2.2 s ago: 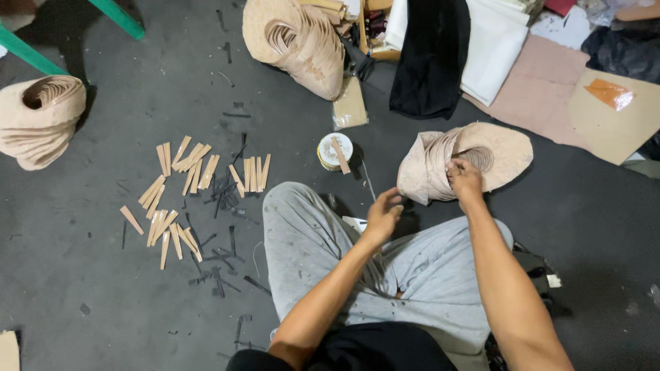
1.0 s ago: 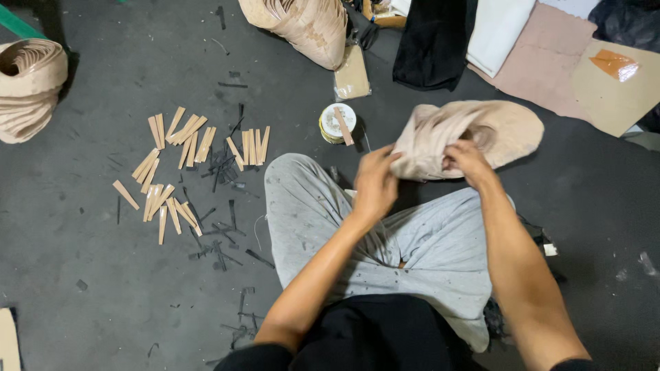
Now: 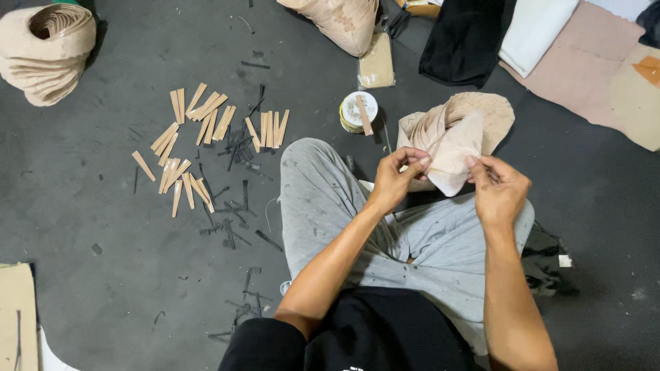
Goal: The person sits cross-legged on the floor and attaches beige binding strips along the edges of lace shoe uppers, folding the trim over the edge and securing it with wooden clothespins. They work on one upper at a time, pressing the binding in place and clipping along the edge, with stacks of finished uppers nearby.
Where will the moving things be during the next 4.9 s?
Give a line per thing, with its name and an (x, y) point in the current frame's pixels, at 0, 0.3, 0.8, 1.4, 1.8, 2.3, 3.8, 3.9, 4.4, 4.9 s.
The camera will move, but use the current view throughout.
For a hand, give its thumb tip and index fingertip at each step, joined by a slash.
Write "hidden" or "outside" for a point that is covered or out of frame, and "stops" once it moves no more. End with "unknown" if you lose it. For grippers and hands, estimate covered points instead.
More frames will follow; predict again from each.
beige lace shoe upper: (454, 153) (542, 154) (616, 178) (265, 229) (257, 182) (364, 155) (429, 179) (429, 173) (421, 179) (407, 173)
beige binding strip: (364, 114) (364, 114) (364, 114) (362, 114) (380, 95) (465, 164) (495, 209) (492, 206) (507, 189) (504, 184)
left hand: (427, 158)/(428, 153) (421, 130)/(426, 120) (434, 160)/(447, 167) (272, 221)/(277, 214) (271, 206)/(278, 197) (302, 175)/(307, 158) (426, 188)/(430, 164) (435, 200)/(442, 187) (416, 182)/(403, 148) (416, 188)/(415, 169)
right hand: (474, 159)/(478, 155) (621, 184)/(622, 187) (582, 211)/(581, 198) (359, 117)/(367, 102) (368, 108)/(360, 97) (459, 166)/(438, 168) (502, 208)/(528, 171) (490, 206)/(519, 165) (487, 193)/(488, 184) (483, 188)/(484, 176)

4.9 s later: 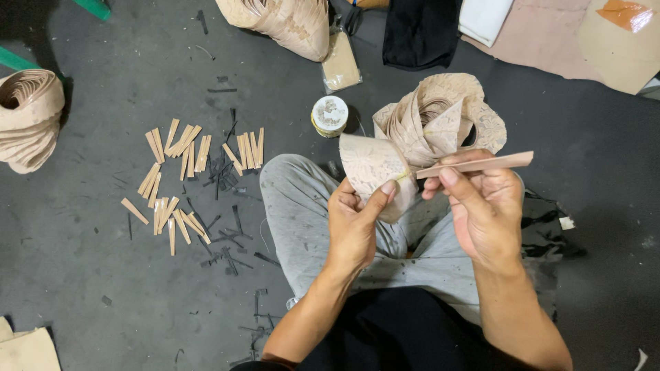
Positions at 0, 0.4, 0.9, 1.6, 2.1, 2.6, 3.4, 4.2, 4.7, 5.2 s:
beige lace shoe upper: (376, 173) (375, 174) (373, 174) (368, 177) (364, 178) (364, 177) (367, 182) (546, 100) (513, 113) (510, 143)
beige binding strip: (475, 165) (465, 162) (461, 165) (456, 171) (449, 173) (450, 173) (418, 160) (407, 200) (393, 243) (410, 217)
left hand: (388, 186)/(384, 167) (392, 189)/(386, 168) (386, 191)/(384, 173) (395, 196)/(384, 176) (393, 196)/(380, 178) (396, 199)/(382, 180) (388, 191)/(382, 173) (377, 195)/(386, 154) (375, 210)/(385, 176) (374, 198)/(389, 186)
right hand: (450, 176)/(448, 164) (433, 177)/(438, 164) (428, 182)/(432, 166) (423, 187)/(427, 170) (421, 187)/(422, 174) (428, 185)/(423, 177) (401, 174)/(394, 171) (486, 195)/(485, 170) (474, 199)/(469, 188) (471, 197)/(463, 196)

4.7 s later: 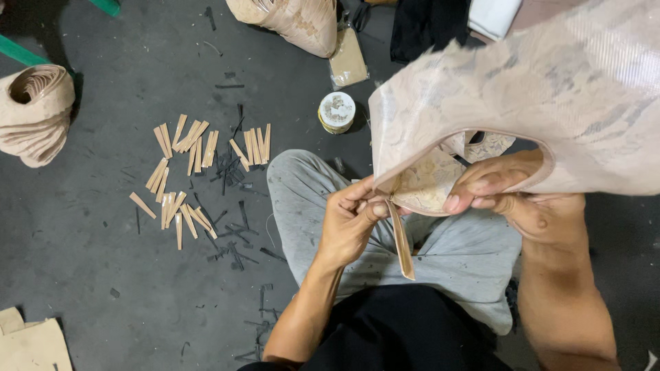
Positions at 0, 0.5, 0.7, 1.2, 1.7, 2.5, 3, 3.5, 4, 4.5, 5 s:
beige lace shoe upper: (526, 108) (522, 139) (511, 184) (431, 276) (452, 300) (453, 302) (461, 301) (462, 303) (468, 313) stops
beige binding strip: (401, 239) (419, 214) (418, 212) (417, 207) (422, 224) (428, 212) (424, 209) (434, 213) hidden hidden hidden
left hand: (383, 206)/(393, 173) (383, 194)/(397, 182) (376, 187)/(391, 185) (371, 205)/(383, 205) (382, 229)/(398, 220) (391, 227)/(406, 221) (397, 227)/(402, 216) (404, 222)/(411, 216) (408, 226)/(416, 220) stops
right hand: (484, 195)/(480, 184) (481, 193)/(473, 192) (472, 203)/(451, 198) (418, 210)/(423, 174) (420, 242)/(419, 204) (418, 221)/(417, 204) (418, 220)/(419, 205) (422, 222)/(425, 207) (433, 242)/(437, 223) (427, 234)/(431, 218) (415, 228)/(421, 189)

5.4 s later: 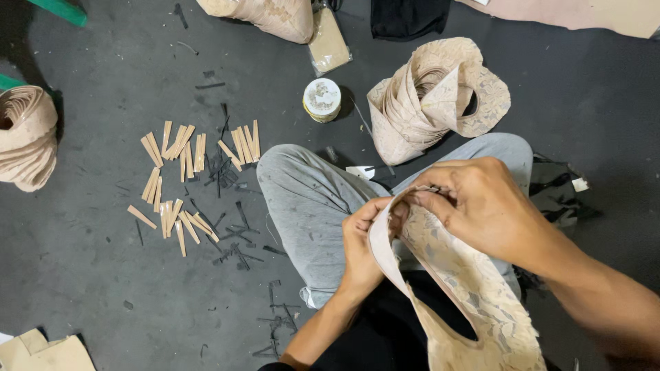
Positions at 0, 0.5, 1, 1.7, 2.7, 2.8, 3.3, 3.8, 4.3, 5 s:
beige lace shoe upper: (459, 278) (437, 251) (424, 164) (420, 166) (419, 180) (420, 169) (459, 129) (419, 234) (415, 252) (414, 239)
left hand: (400, 216)/(404, 203) (392, 202)/(394, 191) (374, 178)/(390, 175) (403, 195)/(408, 186) (387, 184)/(396, 187) (387, 183)/(394, 189) (375, 176)/(399, 184) (384, 180)/(383, 171) (384, 188)/(380, 173) (386, 200)/(384, 181)
right hand: (420, 197)/(412, 186) (429, 188)/(409, 169) (446, 166)/(427, 156) (437, 192)/(422, 184) (437, 193)/(428, 189) (437, 193)/(427, 187) (452, 204)/(442, 197) (483, 156)/(460, 144) (421, 189)/(425, 162) (404, 187)/(399, 177)

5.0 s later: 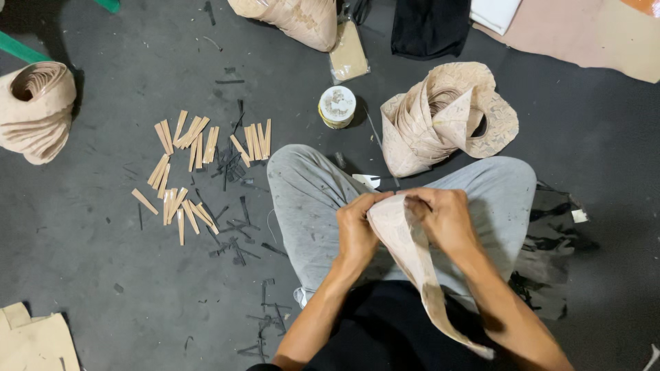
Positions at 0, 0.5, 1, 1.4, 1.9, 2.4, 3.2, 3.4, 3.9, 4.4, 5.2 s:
beige lace shoe upper: (412, 253) (393, 188) (373, 57) (371, 37) stops
beige lace shoe upper: (475, 122) (475, 122) (475, 122) (483, 115) (425, 79) (377, 160) (326, 219) (326, 219) (326, 219) (326, 219) (365, 234)
beige binding strip: (239, 149) (239, 149) (239, 149) (239, 149) (239, 149) (234, 146) (214, 158) (236, 154) (287, 163) (283, 170) (283, 170)
beige binding strip: (250, 143) (250, 143) (250, 143) (250, 143) (250, 143) (250, 143) (228, 155) (260, 155) (366, 163) (394, 179) (393, 219)
left hand: (390, 210)/(390, 191) (360, 201)/(367, 190) (314, 192)/(319, 176) (309, 191)/(313, 179) (340, 192)/(350, 182) (245, 162)/(244, 153) (221, 171)/(223, 171) (246, 181)/(247, 175) (266, 180)/(263, 170) (354, 211)/(356, 200) (367, 268)/(370, 256)
right hand: (409, 200)/(405, 189) (413, 193)/(402, 187) (398, 123)/(392, 117) (432, 89)/(456, 63) (426, 136)/(431, 112) (369, 186)/(369, 153) (380, 209)/(374, 198) (328, 187)/(325, 165) (366, 172)/(364, 168) (405, 183)/(396, 180) (392, 213)/(391, 203)

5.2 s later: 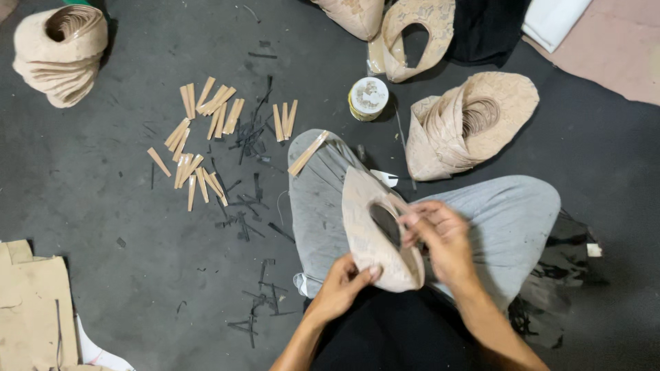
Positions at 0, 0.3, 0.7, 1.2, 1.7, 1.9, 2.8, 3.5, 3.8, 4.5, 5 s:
beige lace shoe upper: (379, 232) (407, 185) (426, 186) (418, 182) (413, 180) (410, 179) (407, 182) (403, 184) stops
beige binding strip: (412, 222) (522, 195) (560, 210) (555, 198) (522, 183) (513, 179) (506, 180) (501, 183) (497, 186) (476, 255) (472, 172)
left hand: (377, 266)/(381, 256) (397, 193)/(402, 173) (422, 189)/(423, 162) (424, 196)/(425, 175) (421, 199)/(422, 182) (423, 200)/(422, 184) (421, 203)/(421, 186) (436, 208)/(421, 185) (432, 206)/(421, 189) (432, 213)/(417, 190) (432, 210)/(421, 185)
right hand: (413, 216)/(413, 205) (516, 196)/(525, 188) (556, 213)/(564, 209) (554, 199)/(550, 194) (499, 187)/(503, 169) (490, 184)/(495, 166) (480, 184)/(485, 166) (472, 189)/(477, 171) (466, 195)/(471, 176) (453, 234)/(469, 225) (456, 182)/(460, 174)

